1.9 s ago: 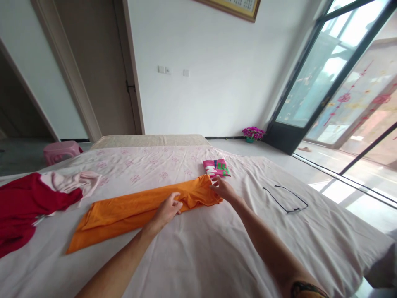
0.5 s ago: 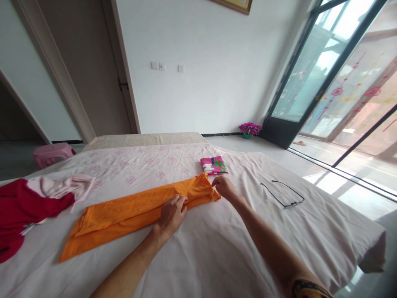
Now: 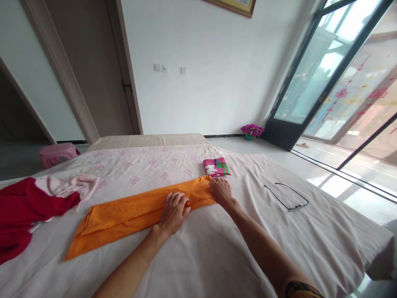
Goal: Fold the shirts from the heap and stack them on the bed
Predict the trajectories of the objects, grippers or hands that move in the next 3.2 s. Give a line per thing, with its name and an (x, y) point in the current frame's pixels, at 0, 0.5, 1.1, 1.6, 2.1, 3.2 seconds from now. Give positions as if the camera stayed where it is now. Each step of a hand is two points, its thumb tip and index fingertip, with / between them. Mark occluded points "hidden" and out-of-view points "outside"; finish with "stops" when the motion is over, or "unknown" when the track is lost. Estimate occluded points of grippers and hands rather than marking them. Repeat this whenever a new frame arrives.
orange T-shirt: (146, 211) (143, 211) (155, 207) stops
left hand: (189, 207)/(190, 203) (173, 204)/(177, 201) (86, 229)/(97, 225) (132, 204)/(140, 197) (120, 212)/(118, 199) (77, 240)/(84, 236)

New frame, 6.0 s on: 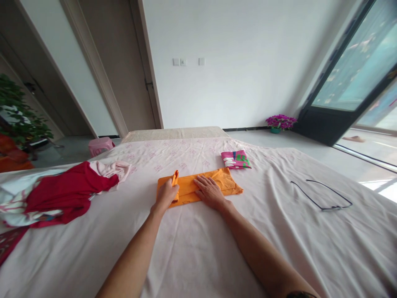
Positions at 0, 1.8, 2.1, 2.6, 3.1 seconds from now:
orange T-shirt: (195, 187) (163, 195) (157, 197) stops
left hand: (177, 186)/(177, 185) (128, 193)/(122, 184) (178, 195)/(177, 183) (206, 206)/(204, 197) (195, 194)/(198, 194)
right hand: (196, 191)/(194, 180) (222, 180)/(220, 177) (218, 183)/(216, 179) (205, 176)/(206, 172) (199, 175)/(199, 174)

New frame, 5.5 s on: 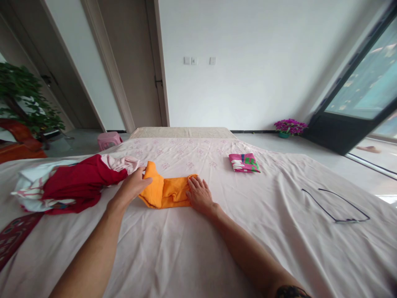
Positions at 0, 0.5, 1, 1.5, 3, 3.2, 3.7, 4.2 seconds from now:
orange T-shirt: (169, 190) (180, 188) stops
left hand: (151, 178)/(149, 170) (192, 181)/(192, 177) (184, 189)/(185, 178) (185, 196)/(189, 186) (194, 209)/(197, 191) (190, 203)/(195, 190) (197, 197)/(200, 187) (192, 199)/(194, 187)
right hand: (187, 192)/(188, 180) (188, 195)/(187, 180) (190, 193)/(191, 186) (199, 200)/(194, 195) (197, 185)/(195, 184) (196, 185)/(194, 190) (202, 192)/(194, 189) (201, 197)/(192, 188)

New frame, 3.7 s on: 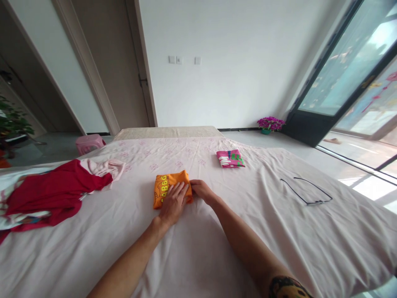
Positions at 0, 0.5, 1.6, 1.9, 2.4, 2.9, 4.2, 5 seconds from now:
orange T-shirt: (172, 188) (172, 188) (152, 194) (149, 194) (148, 194) (144, 194) stops
left hand: (186, 195)/(189, 185) (182, 197)/(183, 185) (108, 198)/(91, 194) (160, 191)/(165, 185) (182, 174)/(181, 177) (170, 176)/(171, 175) (169, 192)/(169, 193) (167, 192)/(167, 187)
right hand: (191, 190)/(184, 188) (190, 195)/(181, 186) (193, 194)/(187, 182) (193, 196)/(188, 182) (191, 195)/(184, 184) (178, 194)/(170, 185) (174, 193)/(173, 191) (171, 176)/(169, 174)

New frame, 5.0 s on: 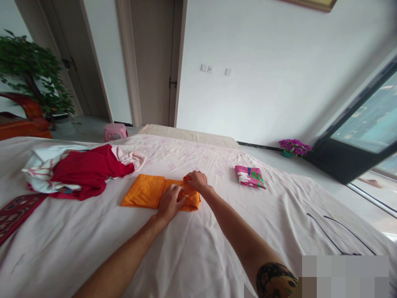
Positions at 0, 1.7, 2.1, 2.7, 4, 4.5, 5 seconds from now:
orange T-shirt: (161, 192) (162, 193) (166, 191) (186, 187) (188, 193) (186, 195) (184, 195)
right hand: (189, 180)/(186, 178) (185, 198)/(184, 189) (185, 195)/(185, 190) (191, 195)/(189, 192) (199, 183)/(198, 172) (190, 190)/(192, 180) (190, 189)/(192, 181)

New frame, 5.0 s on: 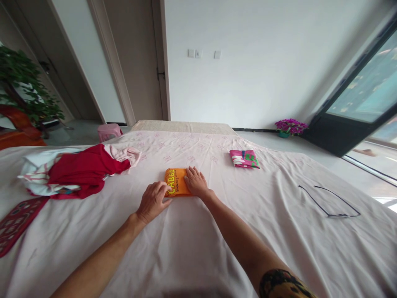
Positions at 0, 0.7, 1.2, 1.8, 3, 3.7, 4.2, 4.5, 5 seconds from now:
orange T-shirt: (179, 182) (179, 182) (183, 182) (183, 181) (235, 150) (240, 153) (243, 155) stops
left hand: (169, 196)/(171, 191) (164, 192)/(171, 194) (183, 176)/(184, 171) (182, 186)/(180, 173) (169, 179)/(166, 170) (170, 179)/(167, 169) (171, 179)/(168, 169) (170, 179)/(168, 169) (171, 180)/(171, 172)
right hand: (185, 176)/(187, 168) (185, 177)/(187, 168) (186, 178)/(188, 169) (196, 176)/(196, 177) (245, 146)/(243, 146) unknown

